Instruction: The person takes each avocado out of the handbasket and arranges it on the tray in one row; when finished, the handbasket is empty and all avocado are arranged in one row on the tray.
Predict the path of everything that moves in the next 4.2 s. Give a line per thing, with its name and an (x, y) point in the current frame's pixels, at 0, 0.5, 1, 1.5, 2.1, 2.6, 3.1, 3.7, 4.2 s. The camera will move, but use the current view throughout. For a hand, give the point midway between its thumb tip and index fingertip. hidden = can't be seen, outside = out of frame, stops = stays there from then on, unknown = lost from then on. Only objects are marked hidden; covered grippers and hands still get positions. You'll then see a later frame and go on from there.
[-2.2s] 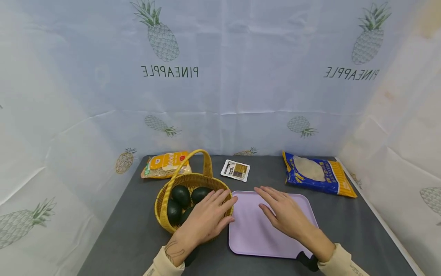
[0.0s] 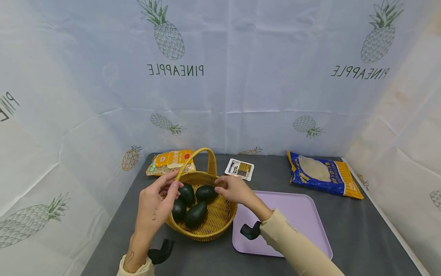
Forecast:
right hand: (214, 188) (208, 200) (203, 208) (197, 213) (194, 208) (187, 212) stops

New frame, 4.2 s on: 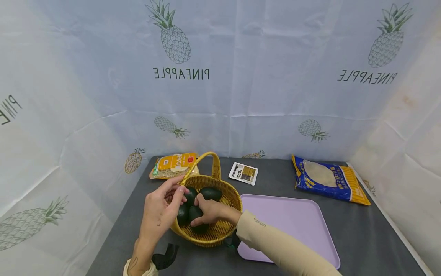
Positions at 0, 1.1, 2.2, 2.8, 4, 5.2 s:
dark green avocado: (198, 219) (207, 213) (222, 203) (239, 200) (258, 214) (248, 225)
right hand: (192, 218) (201, 212) (218, 199) (237, 195) (256, 210) (245, 219)

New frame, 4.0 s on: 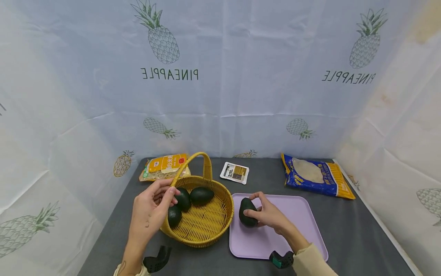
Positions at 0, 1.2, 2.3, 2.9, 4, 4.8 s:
dark green avocado: (249, 212) (239, 223) (237, 227) stops
right hand: (248, 209) (236, 217) (241, 209) (227, 192) (207, 205) (198, 194)

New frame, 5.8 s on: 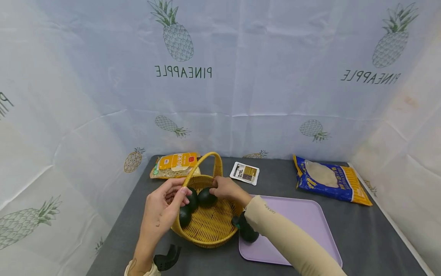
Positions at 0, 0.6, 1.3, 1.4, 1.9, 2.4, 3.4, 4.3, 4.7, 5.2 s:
dark green avocado: (208, 197) (208, 197) (206, 197) (206, 197) (205, 197) (205, 197) (205, 197) (208, 196) (215, 191) (224, 189)
right hand: (211, 192) (208, 195) (202, 191) (201, 192) (201, 197) (199, 196) (200, 199) (202, 195) (207, 188) (218, 184)

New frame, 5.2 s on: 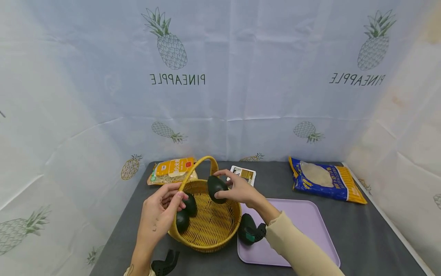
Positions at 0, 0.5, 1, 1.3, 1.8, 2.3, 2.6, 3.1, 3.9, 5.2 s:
dark green avocado: (218, 189) (233, 189) (250, 195) (258, 200) (265, 217) (265, 229) (265, 232) (265, 230) (265, 229) (263, 225)
right hand: (214, 187) (232, 186) (251, 191) (258, 196) (265, 214) (265, 227) (265, 230) (265, 228) (268, 228) (246, 196)

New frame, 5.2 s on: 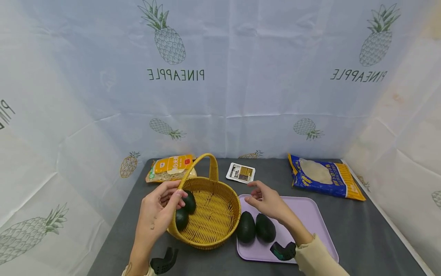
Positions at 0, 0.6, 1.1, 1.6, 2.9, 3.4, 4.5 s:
right hand: (246, 194) (228, 187) (216, 187) (208, 188) (190, 212) (195, 206) (190, 195)

